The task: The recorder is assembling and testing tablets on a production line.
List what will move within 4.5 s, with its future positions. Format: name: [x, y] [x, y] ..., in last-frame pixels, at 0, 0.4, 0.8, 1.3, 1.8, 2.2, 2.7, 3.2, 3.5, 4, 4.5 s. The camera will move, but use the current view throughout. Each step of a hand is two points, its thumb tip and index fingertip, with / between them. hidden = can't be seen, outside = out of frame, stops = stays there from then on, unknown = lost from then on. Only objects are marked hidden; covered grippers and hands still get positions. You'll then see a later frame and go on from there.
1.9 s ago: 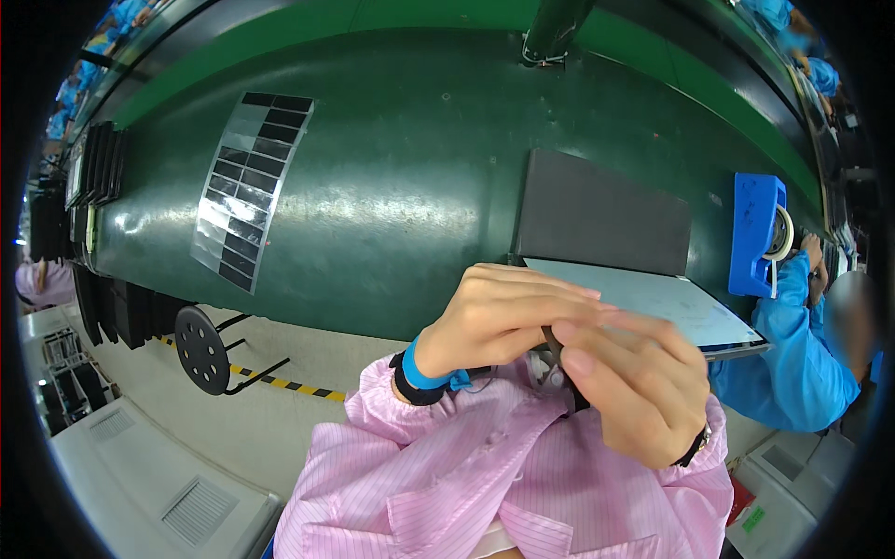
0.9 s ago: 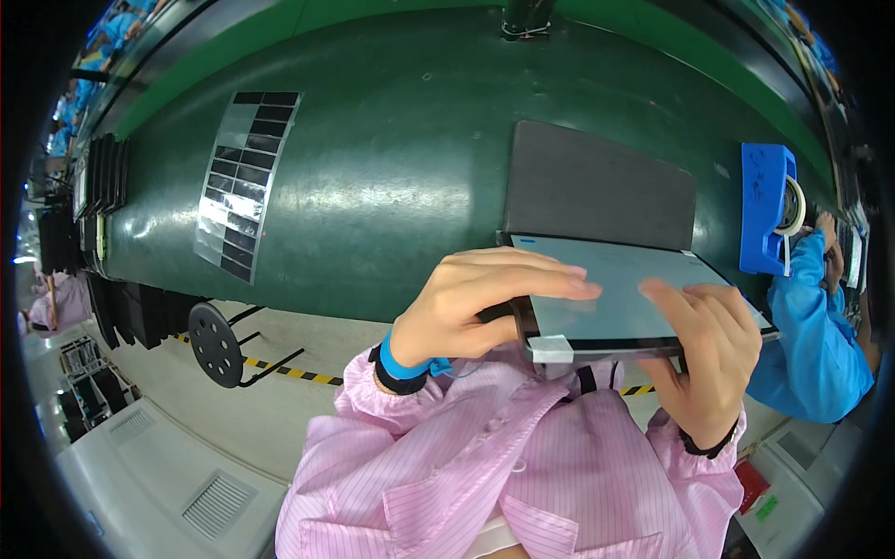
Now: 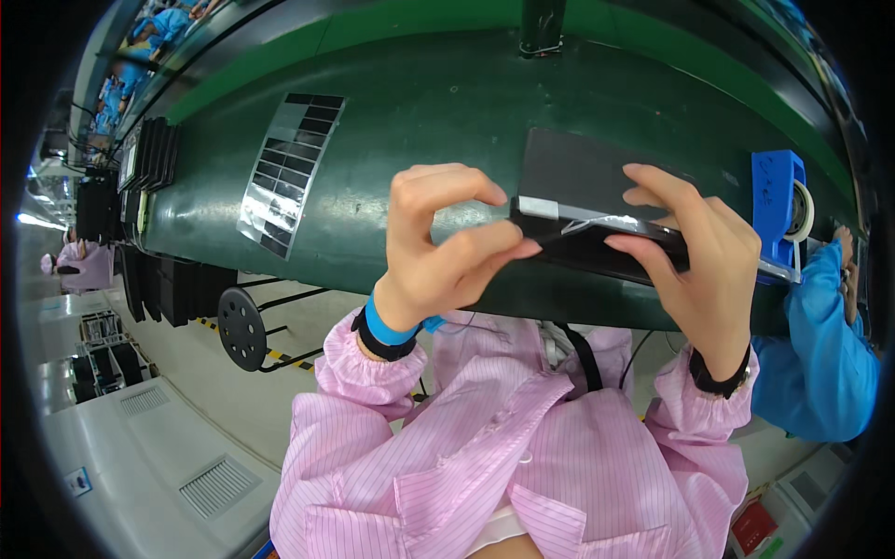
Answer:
black tablet with lit screen: [636, 240] [640, 231] [636, 234] [634, 263] [605, 289] [608, 223] [602, 214] [604, 206] stops
left hand: [533, 253]/[507, 239] [519, 185]/[490, 173] [570, 203]/[526, 127] [436, 177]/[464, 159] [523, 280]/[524, 243] [530, 216]/[520, 162] [518, 207]/[507, 161] [516, 192]/[503, 147] [522, 187]/[507, 147] [482, 205]/[497, 184] [516, 184]/[515, 177]
right hand: [622, 240]/[642, 179] [621, 229]/[650, 161] [644, 238]/[677, 163] [745, 304]/[757, 273] [706, 342]/[721, 302] [709, 281]/[700, 264] [692, 264]/[694, 248] [690, 258]/[695, 238] [694, 256]/[698, 236] [696, 265]/[710, 239] [690, 267]/[706, 239]

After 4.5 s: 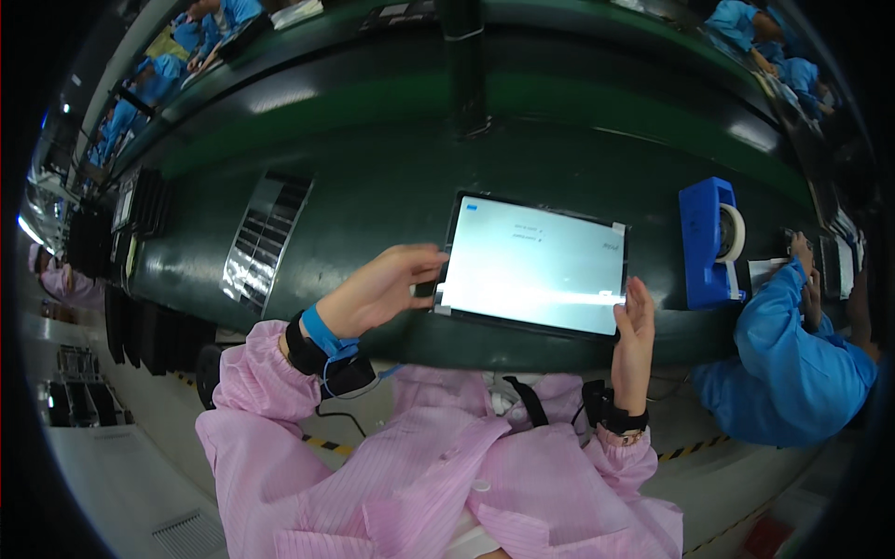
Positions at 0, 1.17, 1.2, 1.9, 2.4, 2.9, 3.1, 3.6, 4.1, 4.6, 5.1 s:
black tablet with lit screen: [536, 266] [332, 98] [335, 98] [318, 99] stops
left hand: [438, 254]/[444, 248] [265, 98]/[284, 99] [267, 96]/[288, 98] [229, 92]/[246, 86] [353, 166]/[374, 162] [526, 175]/[544, 171] [535, 177]/[550, 182] [548, 171]/[569, 180] [582, 261]/[608, 277] [579, 242]/[589, 252] [559, 174]/[564, 197]
right hand: [617, 307]/[633, 278] [563, 306]/[564, 287] [562, 306]/[561, 288] [567, 310]/[561, 297] [536, 333]/[535, 303] [518, 174]/[502, 178] [536, 157]/[521, 154] [391, 387]/[386, 379] [513, 111]/[498, 108] [578, 169]/[571, 170] [566, 183]/[541, 176]

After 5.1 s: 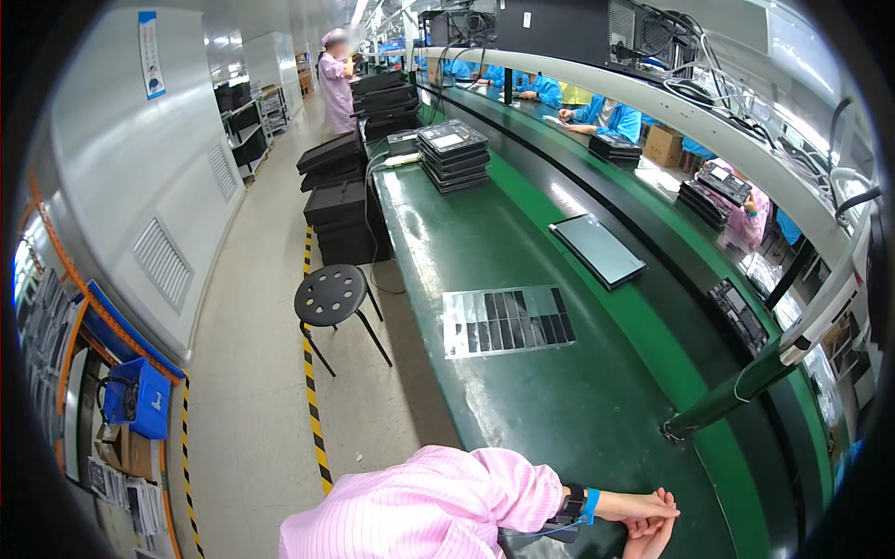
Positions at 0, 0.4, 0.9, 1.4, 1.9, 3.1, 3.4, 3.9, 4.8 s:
left hand: [675, 504]/[661, 519] [675, 508]/[648, 518] [675, 503]/[645, 517] [677, 507]/[646, 515] [676, 505]/[645, 516] [674, 491]/[648, 512] [676, 482]/[656, 511] [680, 489]/[654, 513] [679, 493]/[651, 517]
right hand: [672, 512]/[667, 494] [670, 507]/[664, 493] [669, 507]/[661, 494] [671, 506]/[662, 492] [669, 506]/[658, 495] [664, 507]/[659, 495] [647, 511]/[670, 478] [612, 504]/[615, 463] outside

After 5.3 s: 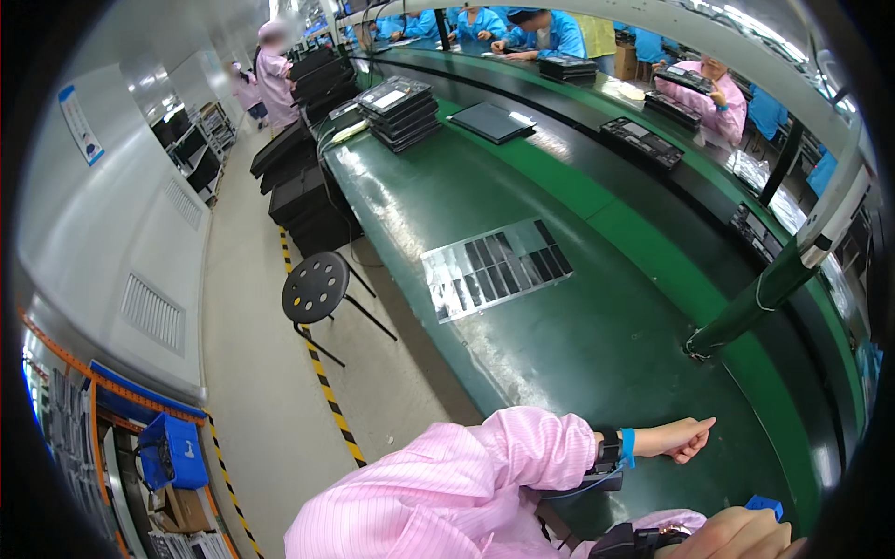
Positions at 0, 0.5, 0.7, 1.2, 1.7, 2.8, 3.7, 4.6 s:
left hand: [714, 416]/[690, 445] [711, 414]/[687, 444] [710, 413]/[686, 443] [710, 413]/[687, 444] [705, 416]/[691, 445] [696, 407]/[676, 434] [780, 467]/[760, 488] [696, 486]/[697, 507]

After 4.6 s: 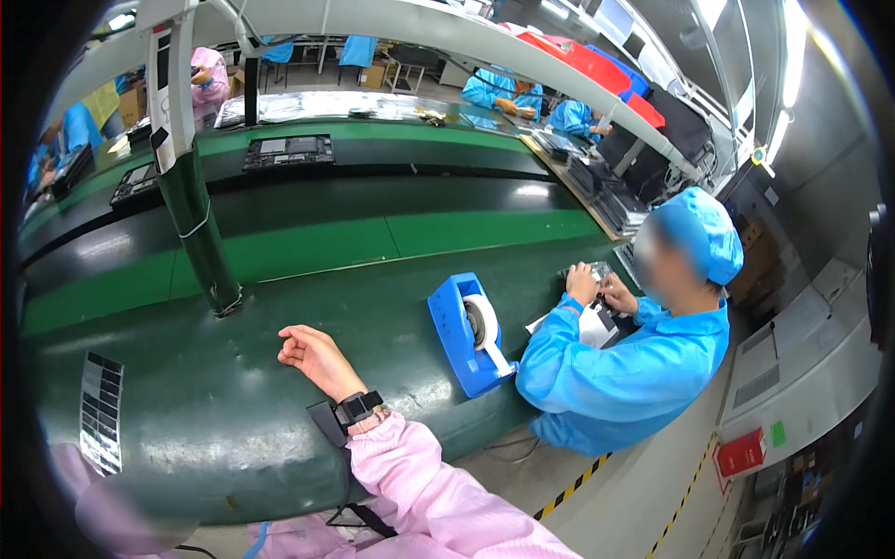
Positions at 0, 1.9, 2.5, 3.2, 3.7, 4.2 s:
left hand: [122, 481]/[151, 488] [108, 416]/[127, 441] [138, 428]/[154, 455] unknown
right hand: [296, 328]/[285, 334] [294, 331]/[281, 336] [294, 330]/[281, 336] [298, 332]/[284, 335] [314, 319]/[300, 321] [314, 315]/[303, 317]

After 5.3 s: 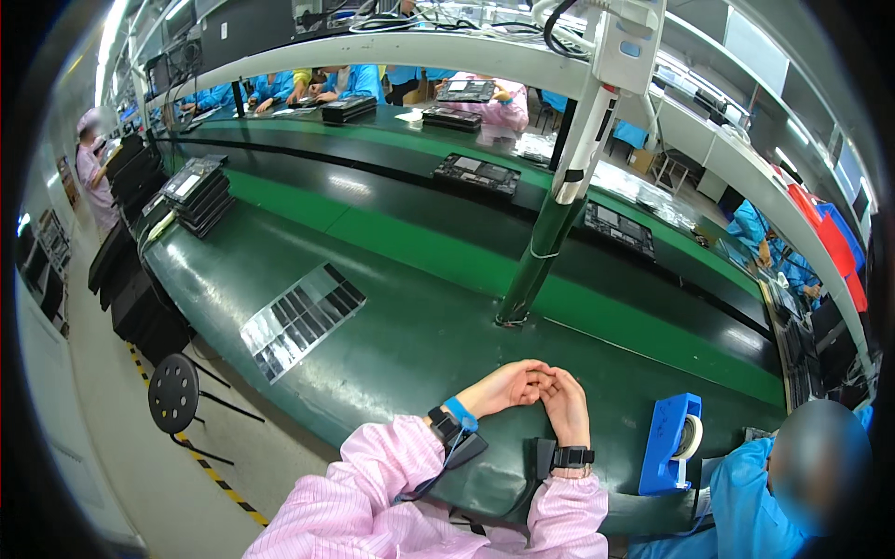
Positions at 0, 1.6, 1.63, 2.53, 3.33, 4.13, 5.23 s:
left hand: [536, 361]/[547, 371] [504, 352]/[510, 357] [505, 352]/[511, 358] [533, 373]/[541, 382] [538, 371]/[541, 388] [540, 373]/[537, 389] [536, 370]/[548, 381]
right hand: [561, 373]/[551, 371] [546, 373]/[533, 372] [547, 373]/[534, 373] [560, 378]/[545, 378] [555, 375]/[539, 380] stops

